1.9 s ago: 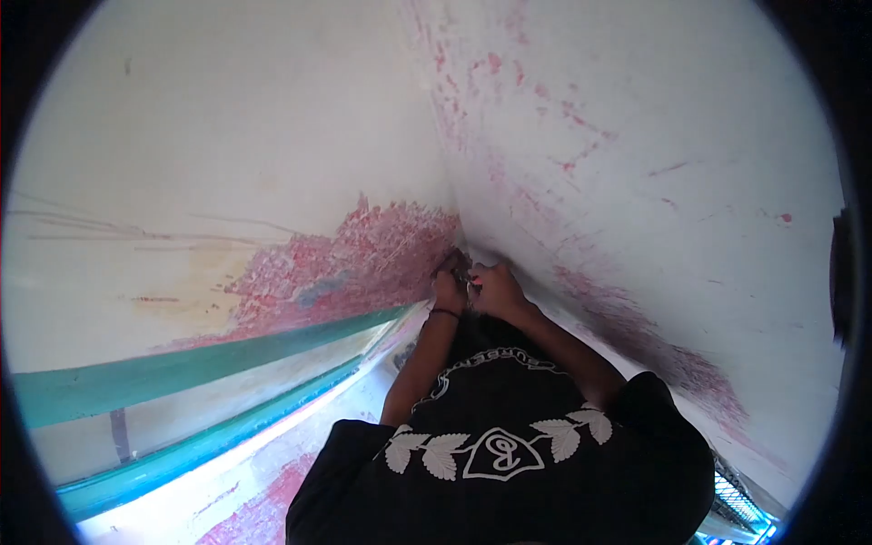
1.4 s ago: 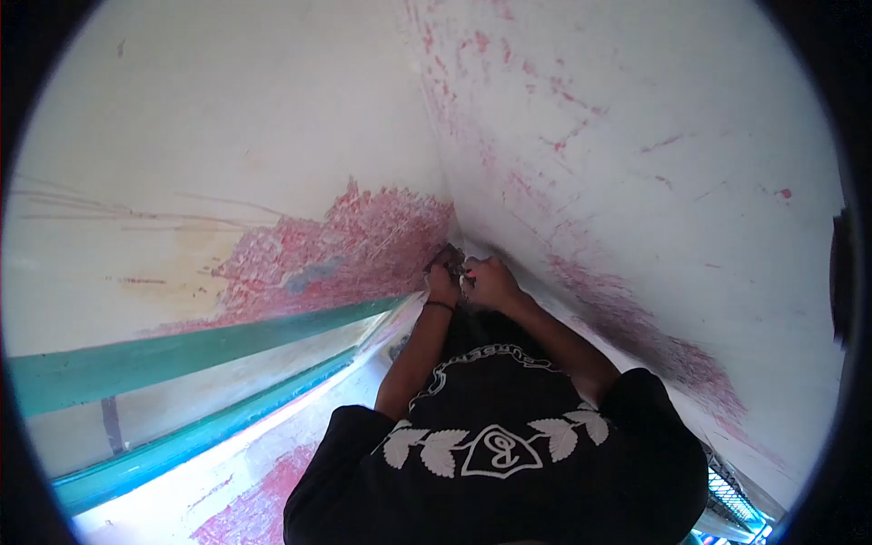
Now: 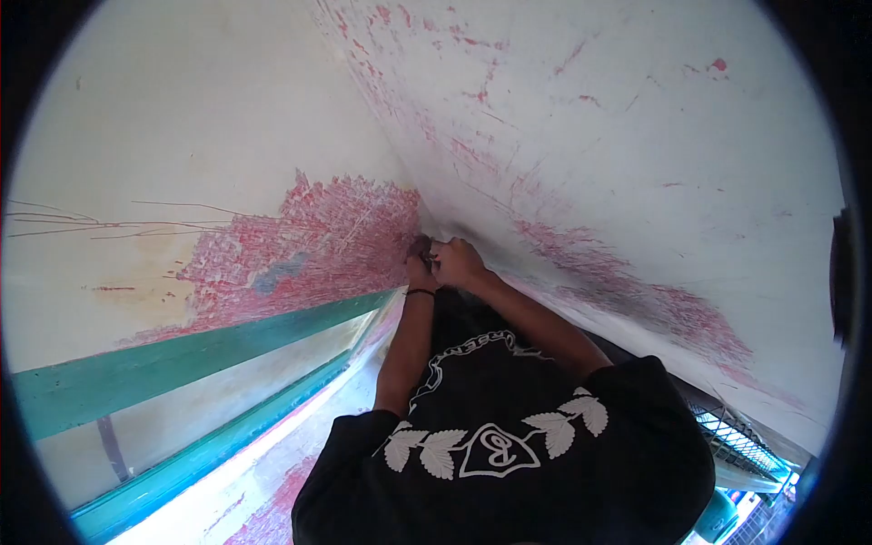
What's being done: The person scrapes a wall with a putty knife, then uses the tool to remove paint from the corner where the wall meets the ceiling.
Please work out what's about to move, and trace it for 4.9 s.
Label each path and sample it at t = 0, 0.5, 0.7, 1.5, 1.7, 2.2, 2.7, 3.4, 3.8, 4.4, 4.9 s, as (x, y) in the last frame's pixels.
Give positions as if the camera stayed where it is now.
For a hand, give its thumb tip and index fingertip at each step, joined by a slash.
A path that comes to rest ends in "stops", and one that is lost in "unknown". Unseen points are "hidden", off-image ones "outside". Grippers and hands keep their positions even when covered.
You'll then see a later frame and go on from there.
right hand: (438, 268)/(437, 252) (441, 268)/(440, 255) (441, 262)/(442, 250) (439, 280)/(443, 266) (434, 274)/(438, 260) (447, 268)/(446, 258) (446, 268)/(442, 247) (449, 267)/(439, 241) (450, 263)/(443, 245) (445, 260)/(443, 248) (452, 269)/(453, 260)

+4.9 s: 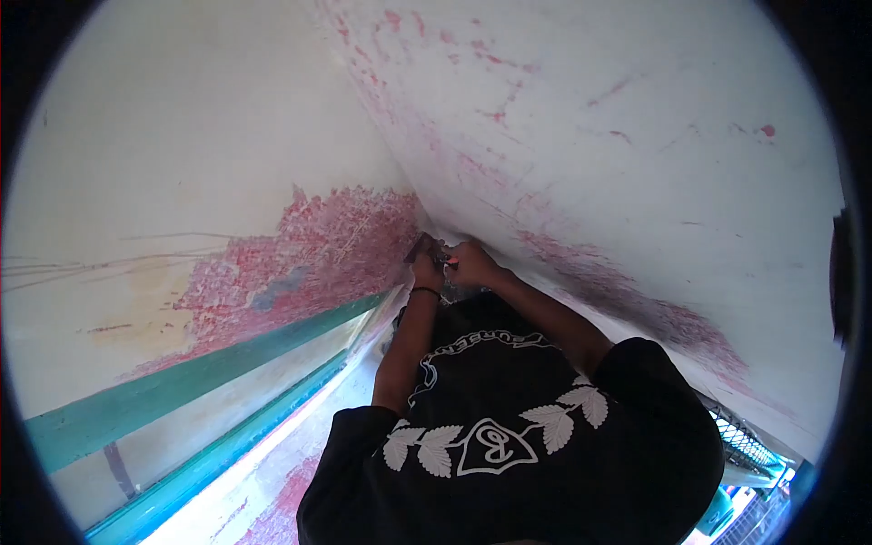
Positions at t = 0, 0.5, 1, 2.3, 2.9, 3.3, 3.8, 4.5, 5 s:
right hand: (450, 270)/(451, 261) (447, 269)/(443, 254) (450, 273)/(446, 258) (455, 276)/(445, 253) (447, 272)/(439, 253) (451, 274)/(444, 255) (447, 269)/(439, 251) stops

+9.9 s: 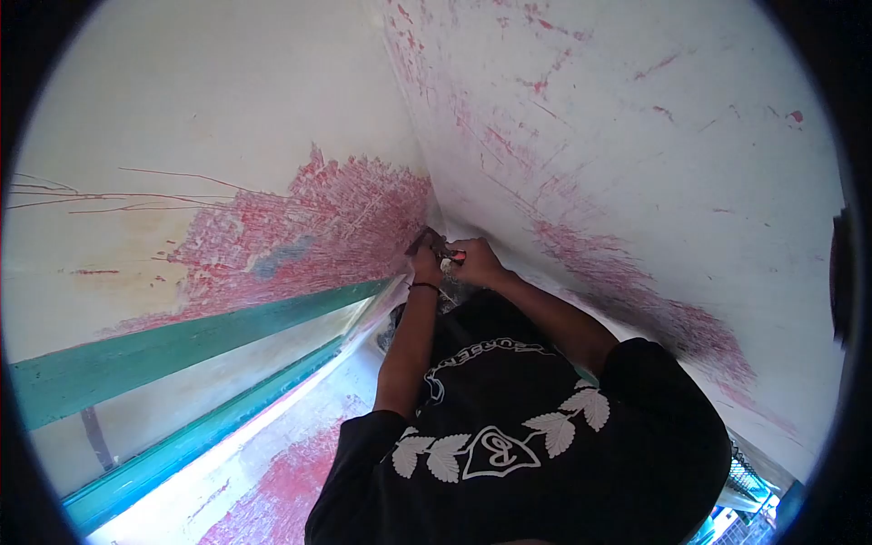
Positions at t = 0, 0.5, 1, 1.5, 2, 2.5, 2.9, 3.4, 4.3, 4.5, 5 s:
putty knife with red handle: (440, 247) (439, 245) (438, 249) (435, 254) (453, 266) (428, 267) (409, 255) (431, 224) stops
left hand: (427, 235)/(430, 231) (426, 234)/(428, 232) (426, 235)/(429, 233) (423, 243)/(429, 241) (410, 284)/(427, 282) (351, 311)/(370, 307) (381, 273)/(400, 273) (436, 233)/(442, 235) (433, 237)/(432, 220) (437, 235)/(443, 229) (434, 227)/(442, 233)
right hand: (453, 265)/(447, 247) (453, 266)/(449, 249) (454, 269)/(447, 254) (447, 267)/(443, 253) (450, 283)/(454, 274) (418, 283)/(426, 267) (405, 285)/(412, 260) (424, 259)/(436, 225) (422, 261)/(421, 241) (429, 259)/(424, 247) (426, 251)/(424, 247)

